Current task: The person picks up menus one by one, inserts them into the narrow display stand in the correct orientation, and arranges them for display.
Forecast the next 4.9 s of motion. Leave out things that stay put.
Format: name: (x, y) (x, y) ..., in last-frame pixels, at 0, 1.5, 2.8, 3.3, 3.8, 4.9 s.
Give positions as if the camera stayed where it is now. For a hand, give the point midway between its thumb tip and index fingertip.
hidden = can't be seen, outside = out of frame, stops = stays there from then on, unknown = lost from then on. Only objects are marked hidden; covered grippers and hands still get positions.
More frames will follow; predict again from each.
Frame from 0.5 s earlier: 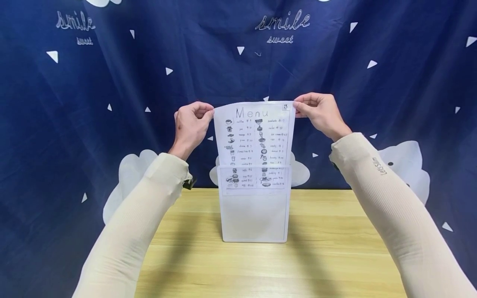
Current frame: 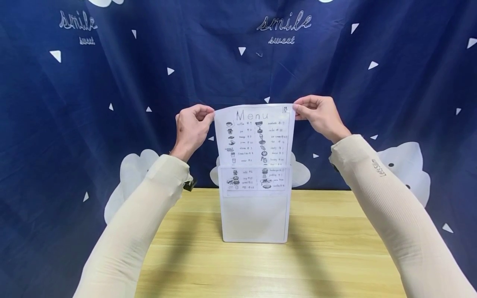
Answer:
white paper menu sheet: (255, 155) (254, 162) (254, 167) (254, 169) (255, 170) (255, 175)
left hand: (212, 111) (212, 120) (213, 125) (214, 128) (216, 130) (216, 134)
right hand: (293, 107) (293, 116) (292, 123) (291, 125) (292, 127) (291, 132)

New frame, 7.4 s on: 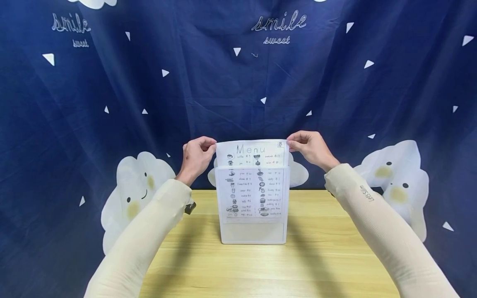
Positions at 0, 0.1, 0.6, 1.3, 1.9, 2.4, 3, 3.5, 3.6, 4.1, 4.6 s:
white paper menu sheet: (252, 184) (252, 184) (252, 185) (253, 190) (252, 191) (252, 194) (253, 195) (252, 197) (252, 197) (252, 200) hidden
left hand: (214, 144) (214, 144) (214, 146) (215, 151) (215, 153) (215, 156) (216, 156) (217, 158) stops
right hand: (287, 143) (287, 143) (286, 144) (286, 149) (286, 151) (285, 154) (287, 156) (286, 159) stops

